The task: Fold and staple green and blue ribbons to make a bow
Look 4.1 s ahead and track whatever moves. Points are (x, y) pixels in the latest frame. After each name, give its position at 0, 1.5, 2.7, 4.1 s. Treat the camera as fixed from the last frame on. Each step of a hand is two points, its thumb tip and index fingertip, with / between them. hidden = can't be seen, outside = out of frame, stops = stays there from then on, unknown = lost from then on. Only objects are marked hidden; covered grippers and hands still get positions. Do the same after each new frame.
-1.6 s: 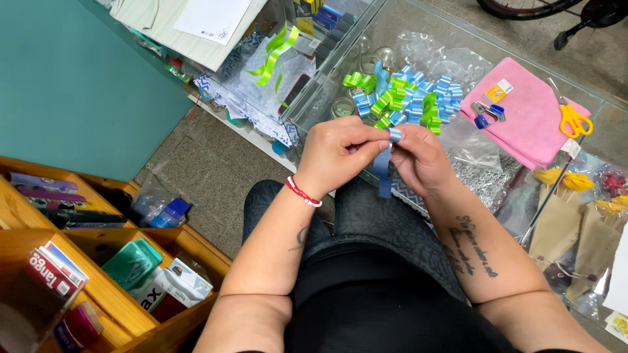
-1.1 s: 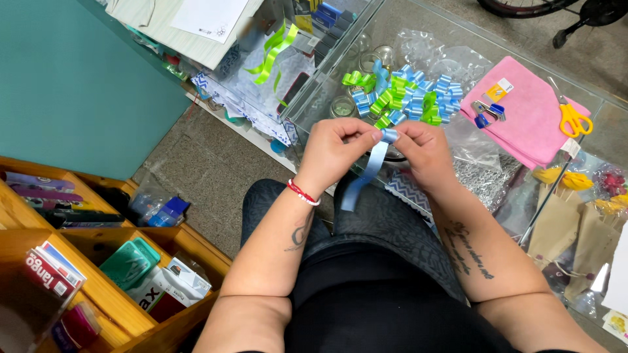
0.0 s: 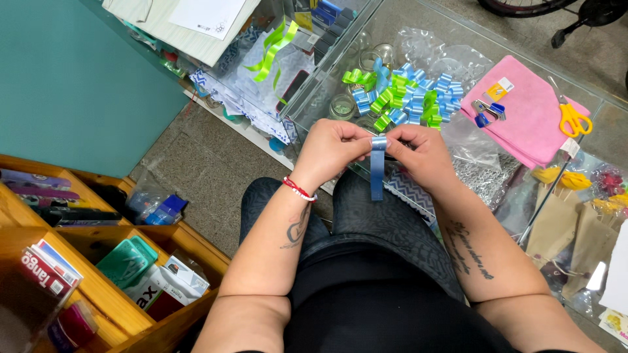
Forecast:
blue satin ribbon: (378, 162) (389, 128) (394, 160) (386, 139)
left hand: (374, 143)/(376, 143) (373, 134)/(379, 133) (388, 156)/(392, 156) (380, 141)/(381, 133)
right hand: (382, 138)/(380, 145) (392, 138)/(388, 142) (395, 135)/(391, 132) (389, 141)/(408, 94)

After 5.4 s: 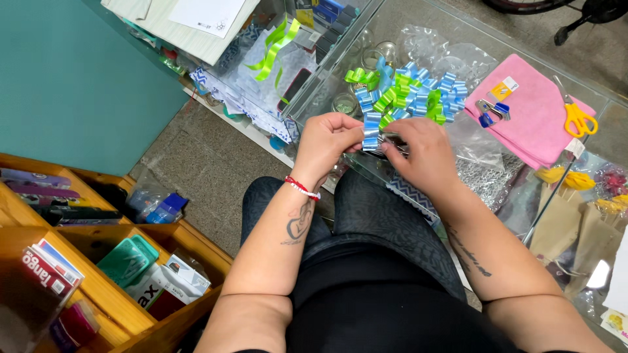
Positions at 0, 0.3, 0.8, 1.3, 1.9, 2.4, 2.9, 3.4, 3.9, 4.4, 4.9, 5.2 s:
blue satin ribbon: (371, 132) (369, 128) (360, 123) (365, 120) (362, 127) (368, 134) (372, 145) (370, 141) (356, 123) (380, 74) (372, 78) (372, 78)
black and silver stapler: (392, 147) (380, 148) (388, 137) (455, 121) (409, 141) (402, 153) (396, 160) (390, 158) (379, 149) stops
left hand: (366, 132)/(365, 128) (364, 129)/(362, 124) (356, 123)/(355, 118) (361, 121)/(360, 116) (359, 127)/(359, 123) (366, 133)/(365, 128) (365, 144)/(368, 136) (363, 142)/(364, 136) (354, 125)/(354, 123) (373, 81)/(374, 76) (320, 72)/(323, 64) (271, 90)/(278, 80)
right hand: (384, 142)/(385, 129) (373, 160)/(383, 132) (376, 150)/(394, 122) (489, 113)/(443, 109) (394, 162)/(393, 133) (390, 169)/(386, 142) (383, 175)/(386, 153) (377, 171)/(392, 151) (376, 163)/(392, 135) (374, 164)/(391, 133) stops

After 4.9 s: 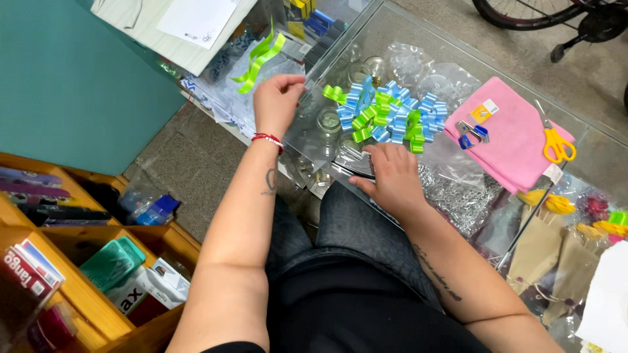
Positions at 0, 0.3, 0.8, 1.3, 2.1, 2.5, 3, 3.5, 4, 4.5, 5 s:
green satin ribbon: (264, 60) (260, 62) (278, 91) (304, 82) (388, 134) (421, 135) (408, 153) (375, 174) (384, 168) (402, 143) (388, 135)
green satin ribbon: hidden hidden (301, 92) (326, 91) (306, 91) stops
left hand: (300, 87)/(304, 80) (252, 102)/(260, 93) (278, 116)/(283, 113) (292, 70)/(302, 79) (378, 150)/(380, 148) (387, 158)/(387, 152) (375, 155)/(375, 159) (376, 144)/(380, 141) (389, 149)/(392, 143) (383, 146)/(385, 151) (380, 153)/(383, 157)
right hand: (354, 182)/(366, 150) (355, 181)/(364, 150) (355, 181)/(361, 149) (356, 181)/(361, 147) (393, 146)/(385, 149) (394, 145)/(390, 152) (379, 156)/(383, 155) (386, 154)/(385, 152) (393, 148)/(397, 148) (401, 147)/(410, 149) (385, 157)/(393, 159)

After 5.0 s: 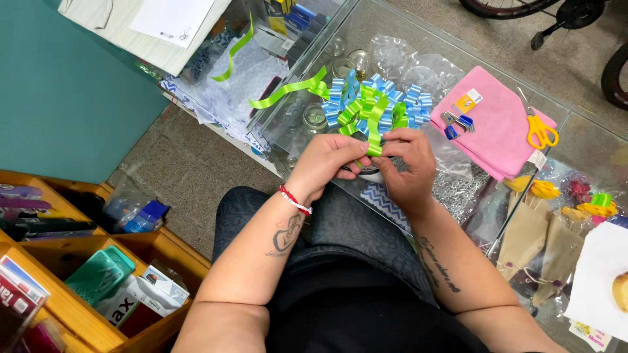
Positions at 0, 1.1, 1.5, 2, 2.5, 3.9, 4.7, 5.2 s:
black and silver stapler: (369, 168) (369, 168) (369, 168) (369, 168) (369, 168) (369, 168) (343, 160) (346, 150)
green satin ribbon: (375, 129) (368, 150) (363, 141) (365, 143) (368, 148) (372, 154) (321, 124) (317, 129)
left hand: (367, 148)/(371, 152) (359, 148)/(364, 147) (356, 141)/(358, 138) (358, 140)/(364, 141) (363, 146)/(366, 147) (370, 155)/(368, 147) (319, 125)/(317, 121) (316, 129)/(315, 125)
right hand: (372, 152)/(381, 154) (379, 148)/(375, 146) (384, 145)/(377, 146) (374, 149)/(360, 158) (373, 156)/(365, 151) (375, 151)/(373, 146) (351, 178)/(356, 141) (350, 166)/(358, 142)

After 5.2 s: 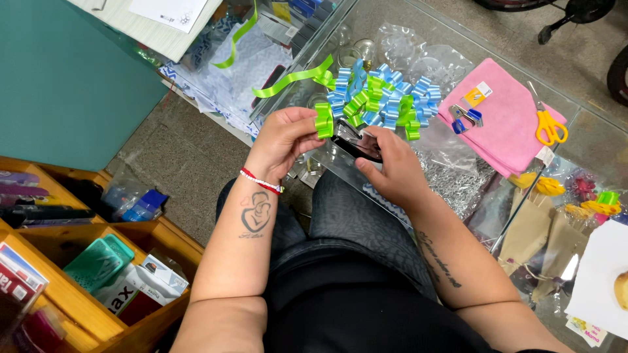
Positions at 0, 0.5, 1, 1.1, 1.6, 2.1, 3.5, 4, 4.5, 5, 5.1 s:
black and silver stapler: (357, 143) (357, 158) (355, 161) (356, 161) (356, 152) (350, 157) (372, 161) stops
green satin ribbon: (324, 121) (325, 138) (329, 144) (331, 143) (319, 123) (363, 90) hidden hidden hidden hidden hidden
green satin ribbon: (293, 76) (293, 76) (293, 76) (293, 76) (293, 76) (293, 76) (347, 112) (400, 156) (395, 145) (388, 123) (400, 108)
left hand: (323, 120)/(322, 117) (323, 136)/(324, 130) (326, 143)/(326, 138) (326, 144)/(327, 138) (320, 122)/(318, 118) (351, 88)/(359, 82) (332, 117)/(328, 127) (366, 149)/(380, 127) (388, 144)/(392, 145) (389, 151)/(389, 150) (387, 152)/(389, 150)
right hand: (356, 159)/(365, 135) (359, 171)/(353, 144) (351, 178)/(357, 153) (352, 175)/(357, 155) (345, 178)/(358, 148) (343, 178)/(357, 144) (344, 175)/(354, 135) (373, 144)/(364, 142) (388, 140)/(390, 139) (397, 135)/(388, 146) (394, 134)/(391, 144)

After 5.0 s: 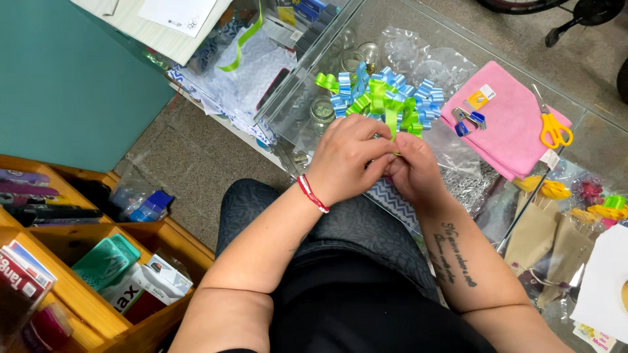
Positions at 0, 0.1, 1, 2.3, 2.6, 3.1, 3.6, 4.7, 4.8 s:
green satin ribbon: (391, 126) (404, 111) (406, 111) (397, 163) (371, 163) (368, 164) (371, 152) (365, 131) (368, 127)
left hand: (392, 153)/(392, 152) (391, 154)/(392, 152) (381, 149)/(380, 150) (378, 139)/(382, 141) (379, 133)/(383, 133) (379, 140)/(381, 137) (371, 131)/(364, 152) (369, 150)/(367, 152) (369, 150)/(366, 152)
right hand: (401, 138)/(392, 149) (398, 137)/(395, 147) (388, 142)/(387, 138) (376, 145)/(383, 144) (389, 141)/(390, 142) (382, 140)/(387, 144) (381, 141)/(387, 144) (373, 152)/(380, 152) (373, 151)/(381, 151)

